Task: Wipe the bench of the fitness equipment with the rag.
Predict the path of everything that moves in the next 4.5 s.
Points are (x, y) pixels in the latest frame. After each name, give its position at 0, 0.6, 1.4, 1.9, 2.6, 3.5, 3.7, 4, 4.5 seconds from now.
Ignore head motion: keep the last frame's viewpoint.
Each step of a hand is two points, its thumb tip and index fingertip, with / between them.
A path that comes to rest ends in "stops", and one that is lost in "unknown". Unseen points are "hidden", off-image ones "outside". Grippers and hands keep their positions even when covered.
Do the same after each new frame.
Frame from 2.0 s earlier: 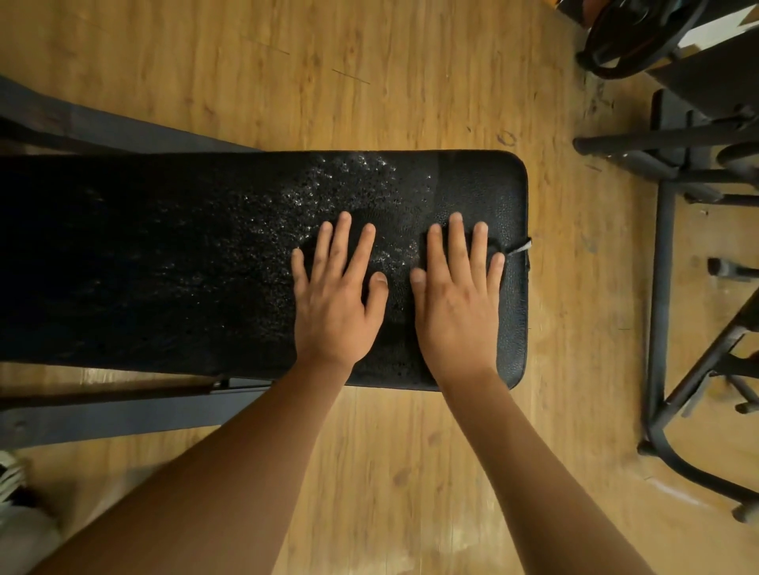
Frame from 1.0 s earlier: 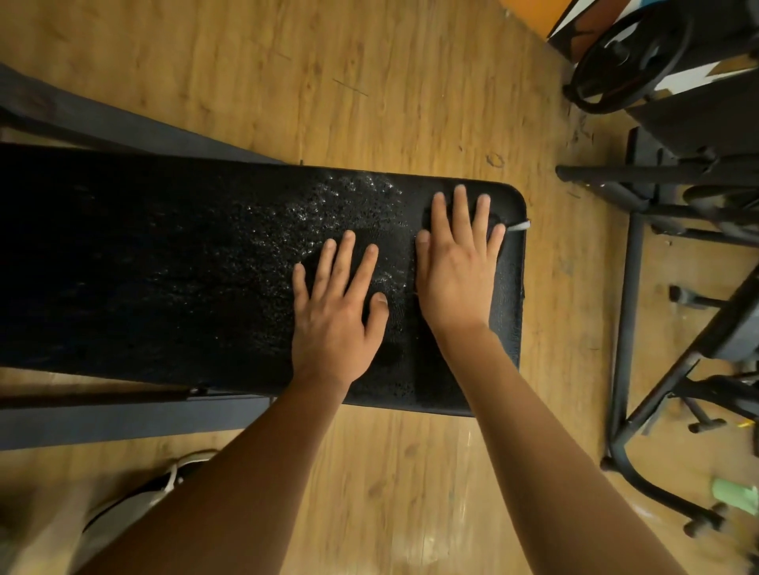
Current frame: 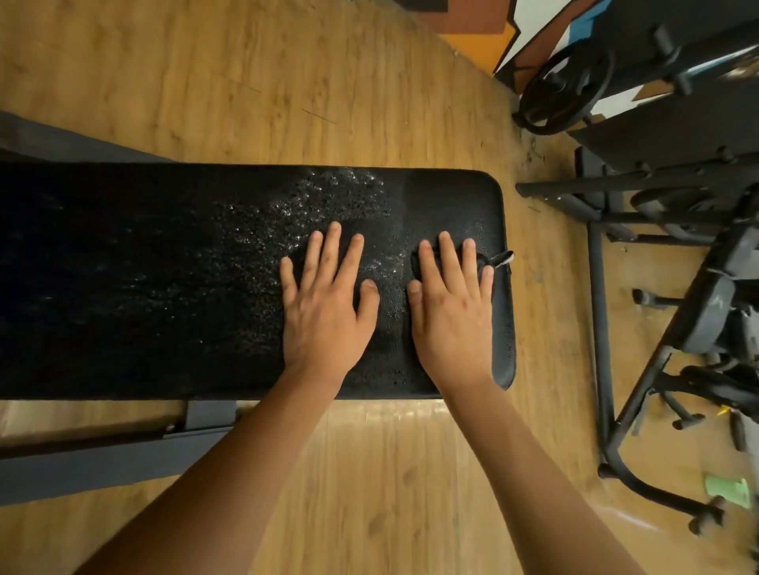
dark rag with white tag: (451, 289) (439, 215) (432, 217) (434, 221) (425, 270) (413, 246) (415, 277) (412, 284) (409, 354)
left hand: (365, 279)/(351, 235) (359, 279)/(348, 227) (355, 281)/(341, 229) (356, 278)/(341, 225) (286, 332)/(285, 267) (263, 355)/(266, 297) (263, 358)/(270, 307) stops
right hand: (418, 278)/(430, 244) (403, 195)/(409, 169) (392, 194)/(397, 167) (395, 203)/(407, 174) (391, 249)/(407, 213) (378, 230)/(394, 201) (384, 254)/(402, 224) (379, 265)/(399, 230) (372, 333)/(388, 284)

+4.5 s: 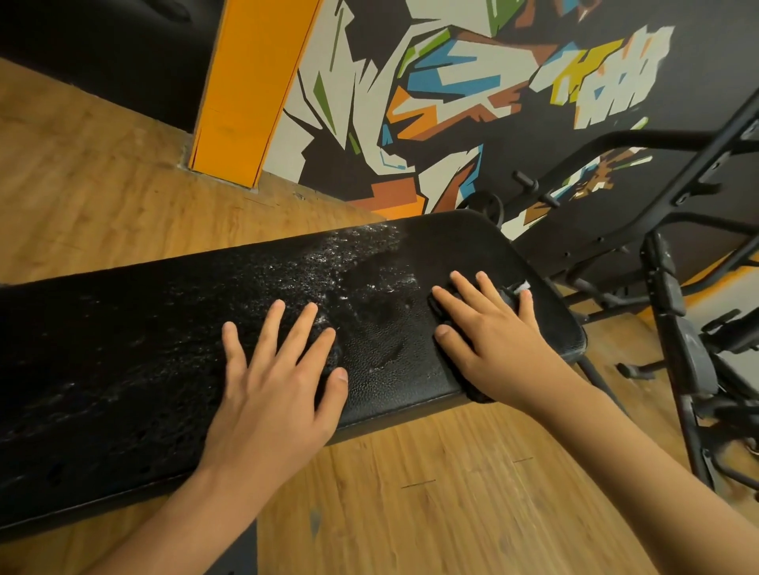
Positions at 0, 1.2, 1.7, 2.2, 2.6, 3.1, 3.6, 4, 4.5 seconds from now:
dark rag with white tag: (480, 334) (430, 247) (431, 263) (442, 282) (445, 293) (461, 325) (465, 343) (462, 349) (455, 325)
right hand: (440, 317)/(434, 282) (397, 237)/(393, 220) (405, 252)/(398, 230) (412, 269)/(406, 243) (416, 279)/(411, 253) (428, 306)/(423, 277) (432, 320)/(429, 290) (428, 331)/(427, 295) (423, 304)/(417, 277)

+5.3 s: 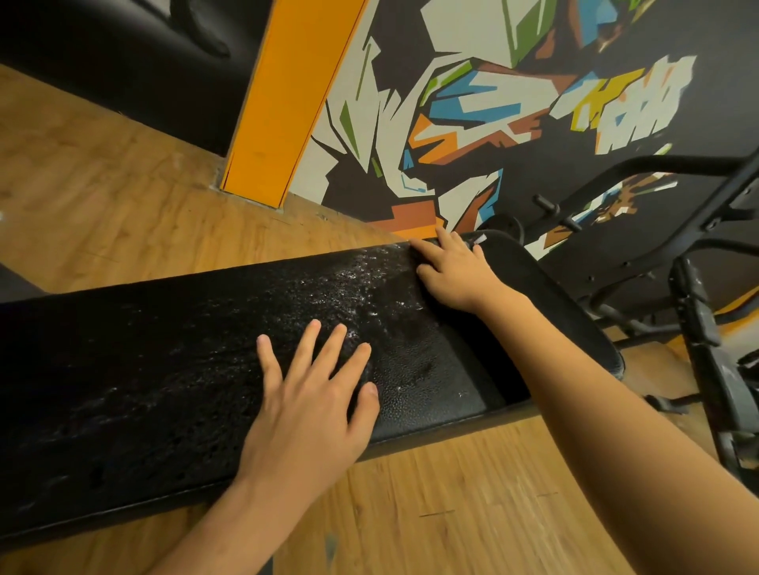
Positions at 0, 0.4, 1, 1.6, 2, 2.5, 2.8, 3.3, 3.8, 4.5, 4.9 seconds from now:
dark rag with white tag: (453, 268) (449, 271) (444, 266) (434, 258) (448, 286) (453, 304) (452, 301) (457, 320) (463, 332) (466, 341) (472, 371)
right hand: (420, 260)/(411, 237) (417, 258)/(411, 239) (411, 248)/(407, 233) (404, 238)/(404, 224) (414, 268)/(413, 249) (420, 285)/(418, 263) (419, 283)/(421, 261) (420, 304)/(423, 276) (423, 318)/(431, 290) (429, 320)/(430, 290) (437, 347)/(436, 308)

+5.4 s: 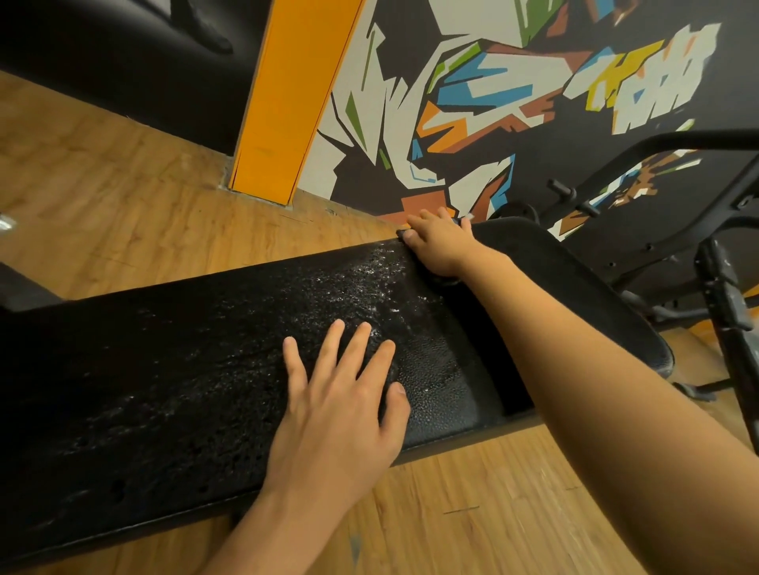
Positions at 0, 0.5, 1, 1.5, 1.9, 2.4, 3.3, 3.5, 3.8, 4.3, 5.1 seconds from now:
dark rag with white tag: (435, 249) (449, 259) (445, 259) (456, 275) (470, 319) (485, 356) (489, 349) (494, 365) (478, 317) (440, 251) (447, 283)
right hand: (407, 230)/(409, 235) (416, 238)/(420, 236) (413, 239)/(417, 237) (422, 253)/(428, 245) (435, 294)/(439, 269) (447, 335)/(452, 299) (451, 332)/(453, 294) (452, 339)/(451, 303) (442, 287)/(444, 269) (411, 232)/(415, 239) (409, 260)/(409, 238)

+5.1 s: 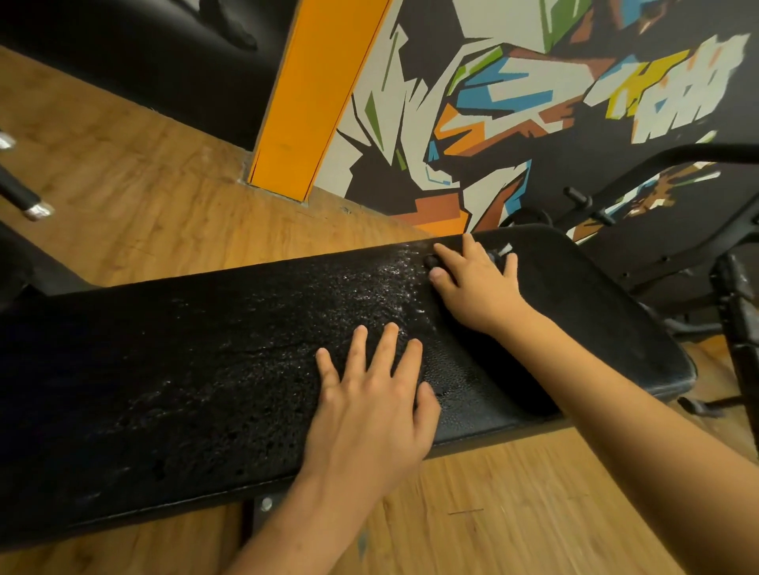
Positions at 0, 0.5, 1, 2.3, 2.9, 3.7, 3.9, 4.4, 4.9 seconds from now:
dark rag with white tag: (471, 287) (471, 275) (465, 267) (464, 278) (470, 294) (489, 348) (479, 322) (508, 380) (453, 267)
right hand: (434, 262)/(434, 241) (436, 250)/(427, 232) (432, 248)/(432, 224) (434, 257)/(439, 242) (442, 275)/(448, 256) (456, 314)/(458, 279) (449, 299)/(453, 268) (470, 347)/(469, 302) (424, 248)/(428, 239)

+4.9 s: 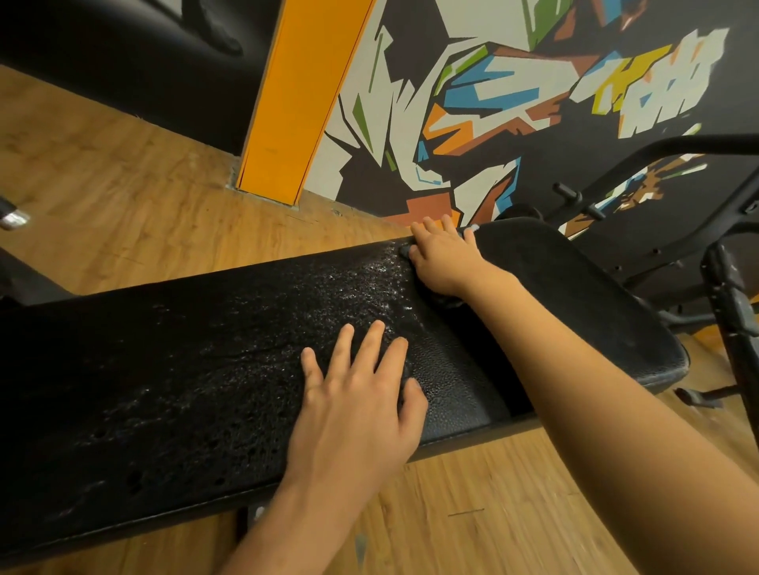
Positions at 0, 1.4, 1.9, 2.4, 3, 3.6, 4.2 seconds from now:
dark rag with white tag: (441, 263) (440, 272) (437, 278) (438, 276) (451, 300) (454, 315) (467, 370)
right hand: (410, 245)/(415, 236) (403, 257)/(399, 233) (404, 261)/(407, 235) (406, 261)/(414, 239) (421, 284)/(428, 258) (421, 298)/(425, 266) (431, 343)/(430, 300)

